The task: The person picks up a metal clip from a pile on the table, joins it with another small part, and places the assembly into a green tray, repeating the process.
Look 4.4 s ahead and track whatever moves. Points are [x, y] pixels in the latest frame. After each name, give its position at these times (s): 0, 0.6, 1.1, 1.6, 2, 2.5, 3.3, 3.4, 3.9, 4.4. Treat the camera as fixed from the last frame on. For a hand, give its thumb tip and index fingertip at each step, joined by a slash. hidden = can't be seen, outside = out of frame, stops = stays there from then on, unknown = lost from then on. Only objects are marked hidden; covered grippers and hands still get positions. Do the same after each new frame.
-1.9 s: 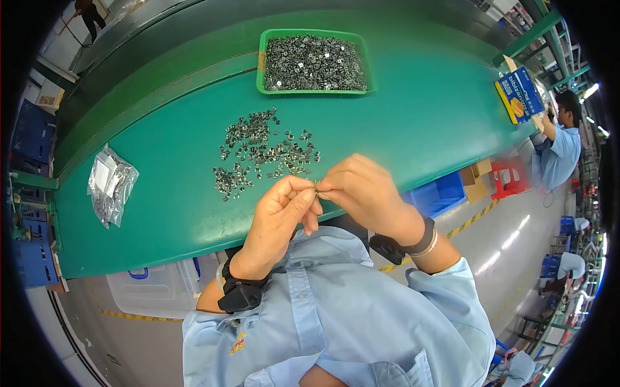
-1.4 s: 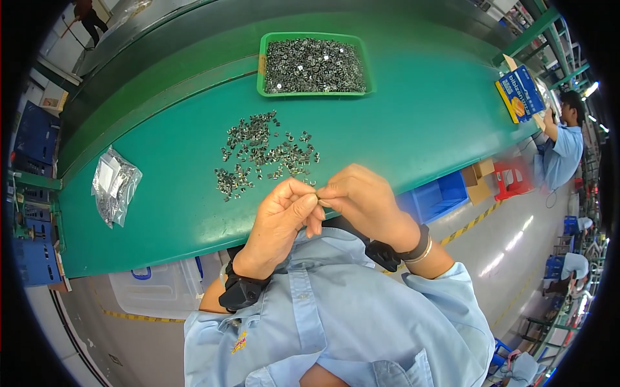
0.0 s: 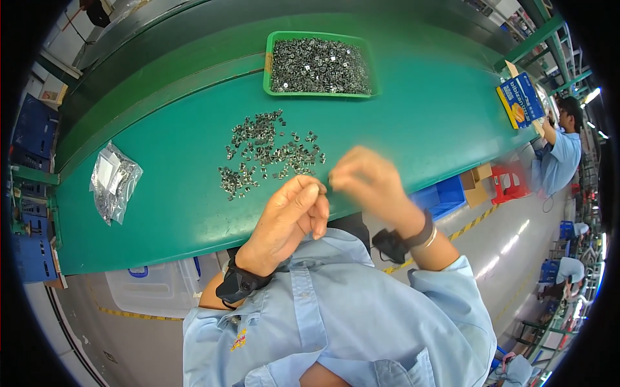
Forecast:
small metal clip: hidden [316, 140] [318, 180] [323, 190] [322, 194] [325, 200] [327, 204] [324, 200] hidden hidden
left hand: [312, 188]/[319, 193] [307, 190]/[316, 192] [308, 181]/[318, 179] [312, 189]/[322, 189] [312, 191]/[319, 194] [316, 197]/[317, 200] [316, 197]/[319, 202] [313, 193]/[319, 198] [299, 187]/[309, 187] [302, 190]/[312, 190]
right hand: [336, 177]/[338, 171] [326, 139]/[323, 131] [328, 183]/[329, 172] [332, 196]/[332, 185] [330, 198]/[331, 189] [330, 205]/[332, 194] [330, 209]/[333, 202] [328, 205]/[332, 198] [327, 83]/[330, 78] [317, 136]/[317, 131]

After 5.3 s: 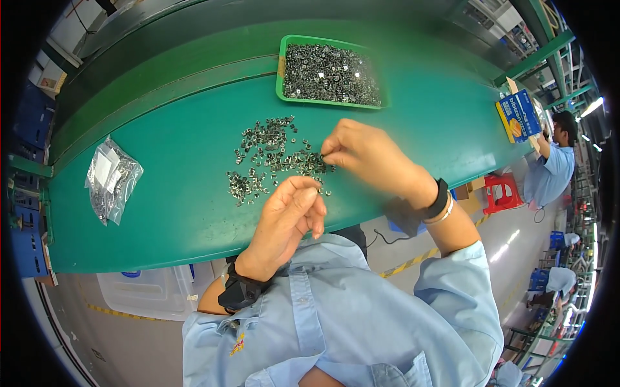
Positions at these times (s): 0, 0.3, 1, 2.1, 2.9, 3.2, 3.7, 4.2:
small metal clip: [323, 157] [321, 189] [331, 205] [336, 212] [338, 197] hidden hidden hidden
small metal clip: hidden hidden hidden hidden hidden hidden [335, 164] [339, 191]
left hand: [311, 191]/[320, 189] [312, 189]/[321, 188] [323, 202]/[327, 206] [327, 206]/[328, 213] [323, 193]/[331, 197] [315, 197]/[322, 196] [316, 197]/[323, 196] [328, 196]/[336, 196]
right hand: [332, 161]/[331, 152] [330, 194]/[329, 183] [337, 211]/[340, 203] [336, 216]/[343, 209] [343, 195]/[348, 189] [365, 79]/[365, 76] [343, 169]/[338, 160] [345, 197]/[348, 187]

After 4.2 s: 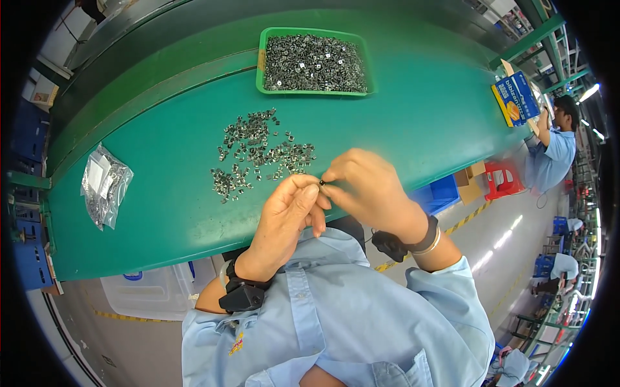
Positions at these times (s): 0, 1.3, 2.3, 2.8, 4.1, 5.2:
small metal clip: [322, 183] [328, 204] [327, 207] [325, 197] hidden hidden
left hand: [310, 188]/[319, 188] [316, 197]/[320, 203] [315, 197]/[320, 206] [312, 193]/[320, 199] [299, 186]/[308, 184] [296, 187]/[305, 185]
right hand: [330, 188]/[331, 178] [330, 210]/[334, 202] [331, 209]/[334, 205] [327, 203]/[332, 197] [335, 146]/[334, 138] [354, 134]/[350, 127]

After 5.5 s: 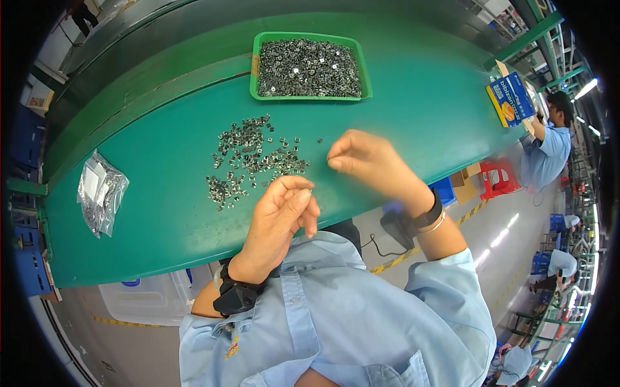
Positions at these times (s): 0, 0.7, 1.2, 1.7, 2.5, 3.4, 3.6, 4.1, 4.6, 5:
small metal clip: [328, 161] [310, 193] [310, 195] [311, 201] [321, 208] [318, 205] [320, 204] [319, 204] [319, 206] hidden
left hand: [302, 190]/[311, 187] [299, 195]/[315, 192] [297, 194]/[312, 193] [302, 199]/[309, 203] [309, 203]/[316, 206] [307, 202]/[315, 206] [309, 204]/[317, 206] [308, 203]/[315, 207] [306, 202]/[314, 208] [297, 193]/[310, 189]
right hand: [335, 165]/[332, 159] [320, 196]/[319, 185] [318, 199]/[320, 189] [318, 206]/[320, 197] [326, 212]/[330, 204] [323, 207]/[327, 200] [323, 209]/[327, 201] [323, 210]/[326, 202] [323, 210]/[326, 204] [342, 114]/[343, 107]

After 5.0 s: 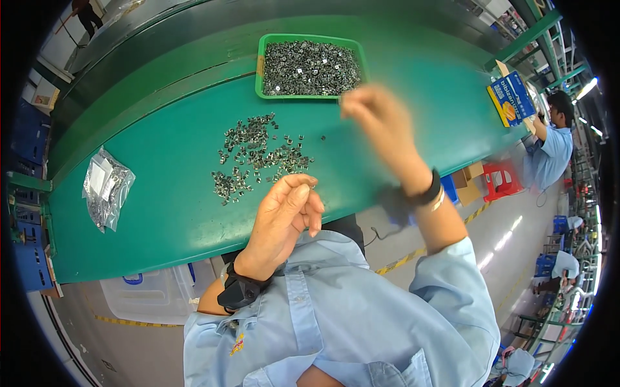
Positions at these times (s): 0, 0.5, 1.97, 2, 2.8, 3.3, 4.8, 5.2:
small metal clip: [323, 137] [325, 138] [322, 198] [322, 199] [327, 210] [328, 211] hidden hidden
left hand: [302, 187]/[315, 183] [303, 190]/[316, 186] [311, 196]/[319, 198] [311, 196]/[319, 199] [318, 205]/[321, 209] [318, 205]/[322, 209] [306, 197]/[315, 195] [306, 197]/[315, 195]
right hand: [345, 111]/[347, 105] [334, 141]/[332, 133] [329, 203]/[331, 195] [329, 203]/[331, 195] [331, 214]/[335, 206] [335, 218]/[338, 211] [336, 80]/[338, 75] [322, 162]/[326, 154]

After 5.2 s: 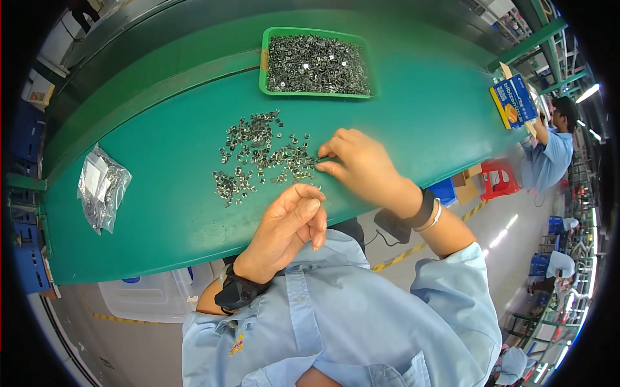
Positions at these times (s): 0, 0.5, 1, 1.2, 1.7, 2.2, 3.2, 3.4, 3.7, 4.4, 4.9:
small metal clip: [317, 160] [329, 200] [335, 207] [335, 209] [344, 214] [344, 218] hidden hidden hidden hidden hidden
small metal clip: hidden hidden hidden hidden hidden hidden hidden hidden [305, 141] [328, 188] [327, 200]
left hand: [312, 201]/[321, 198] [315, 197]/[326, 197] [318, 203]/[328, 203] [319, 203]/[326, 205] [327, 208]/[328, 212] [324, 210]/[328, 215] [315, 199]/[325, 203] [312, 202]/[323, 204] [312, 200]/[323, 204] [315, 191]/[324, 191] [317, 197]/[323, 199]
right hand: [327, 163]/[331, 154] [334, 201]/[336, 191] [335, 209]/[337, 200] [334, 210]/[336, 200] [339, 215]/[341, 208] [341, 220]/[345, 212] [351, 100]/[350, 99] [338, 78]/[339, 73] [314, 137]/[315, 128] [333, 193]/[318, 169] [335, 206]/[331, 193]

